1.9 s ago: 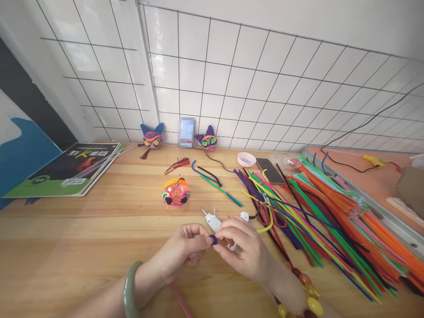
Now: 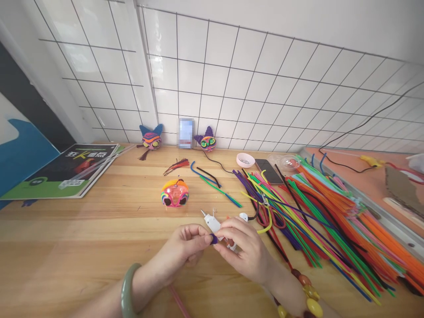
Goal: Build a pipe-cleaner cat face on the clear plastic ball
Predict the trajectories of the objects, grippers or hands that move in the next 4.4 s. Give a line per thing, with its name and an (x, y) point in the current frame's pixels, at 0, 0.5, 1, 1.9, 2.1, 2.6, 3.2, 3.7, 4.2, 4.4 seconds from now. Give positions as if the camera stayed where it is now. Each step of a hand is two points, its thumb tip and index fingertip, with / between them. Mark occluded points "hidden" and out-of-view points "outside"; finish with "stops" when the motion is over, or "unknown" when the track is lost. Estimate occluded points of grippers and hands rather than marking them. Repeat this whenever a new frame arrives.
small purple pipe-cleaner coil: (214, 238) (208, 236) (196, 219) stops
white hot glue gun: (216, 227) (216, 227) (222, 232) (238, 227) stops
left hand: (213, 236)/(209, 245) (209, 231)/(207, 240) (196, 215)/(195, 223) (193, 214)/(193, 221) (193, 216)/(193, 223) stops
right hand: (218, 243)/(216, 239) (229, 230)/(222, 227) (239, 231)/(222, 223) (227, 237)/(226, 238) (226, 237)/(226, 239) (226, 237)/(230, 240) (229, 237)/(229, 238) (229, 239)/(225, 235) (228, 238)/(223, 235) (227, 239)/(225, 239)

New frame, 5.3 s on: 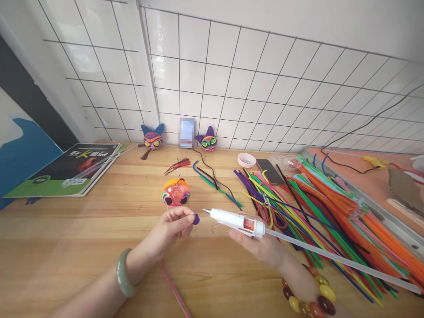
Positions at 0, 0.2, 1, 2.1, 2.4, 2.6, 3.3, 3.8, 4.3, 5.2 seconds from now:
small purple pipe-cleaner coil: (196, 219) (196, 219) (196, 220) (207, 238) (211, 241) (211, 240) stops
white hot glue gun: (237, 223) (239, 229) (238, 224) (215, 225) stops
left hand: (194, 216)/(193, 224) (195, 216)/(194, 223) (195, 216)/(194, 224) (208, 233)/(206, 241) (211, 236)/(209, 246) (213, 236)/(211, 246) (213, 234)/(210, 245) stops
right hand: (229, 230)/(238, 239) (228, 236)/(230, 241) (228, 229)/(232, 234) (217, 247)/(213, 229) (214, 245)/(214, 241) (215, 243)/(215, 243) (215, 241)/(215, 241) stops

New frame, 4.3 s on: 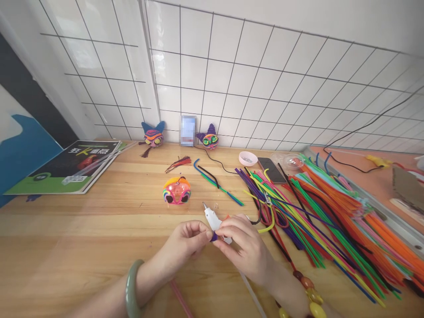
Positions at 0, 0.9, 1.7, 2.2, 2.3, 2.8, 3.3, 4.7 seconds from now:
small purple pipe-cleaner coil: (214, 236) (214, 237) (215, 236) (215, 236) (215, 236) (215, 237) (214, 237) (221, 229)
left hand: (214, 231)/(208, 243) (215, 231)/(209, 244) (215, 230)/(210, 244) (212, 229)/(207, 242) (212, 230)/(207, 242) (213, 232)/(208, 244) (211, 230)/(207, 245) (182, 204)/(173, 176)
right hand: (217, 238)/(218, 239) (218, 239)/(217, 238) (218, 237)/(218, 237) (219, 239)/(218, 236) (219, 239)/(218, 236) (218, 239)/(218, 238) (218, 239)/(218, 238) (225, 233)/(227, 231)

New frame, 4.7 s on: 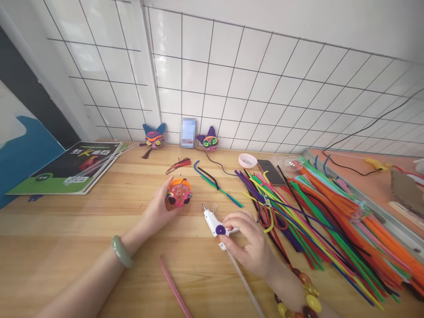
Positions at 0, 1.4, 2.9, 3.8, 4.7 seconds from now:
clear plastic ball with pipe-cleaner cat face: (178, 193) (212, 225) stops
left hand: (183, 205)/(174, 177) (214, 247)/(210, 208) (213, 229)/(210, 212) (205, 225)/(210, 211) (213, 232)/(210, 210)

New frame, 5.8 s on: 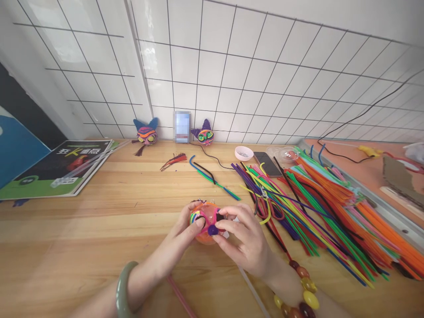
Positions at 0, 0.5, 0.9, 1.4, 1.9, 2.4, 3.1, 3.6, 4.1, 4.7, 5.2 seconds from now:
small purple pipe-cleaner coil: (213, 230) (213, 231) (212, 231) (213, 231) (213, 229) (212, 231) (214, 239) (218, 233) (237, 192) (232, 199) (232, 199)
white hot glue gun: (225, 234) (225, 234) (225, 234) (225, 234) (225, 234) (225, 234) (225, 234) (225, 234) (225, 234) (217, 224) (224, 220)
clear plastic ball with pipe-cleaner cat face: (207, 222) (207, 221) (206, 221) (207, 221) (207, 220) (207, 220) (208, 223) (205, 219) (179, 196) stops
left hand: (202, 216)/(206, 206) (203, 219)/(205, 206) (213, 229)/(205, 204) (202, 218)/(205, 205) (206, 223)/(204, 204) (209, 225)/(204, 204) (208, 234)/(202, 203) (200, 217)/(201, 201) (173, 190)/(176, 183) stops
right hand: (219, 232)/(217, 227) (219, 232)/(216, 228) (217, 235)/(215, 230) (219, 234)/(217, 229) (219, 232)/(217, 227) (218, 234)/(216, 229) (221, 242)/(218, 237) (225, 236)/(223, 232) (240, 195)/(241, 194) (244, 226)/(222, 216) (226, 223)/(219, 215)

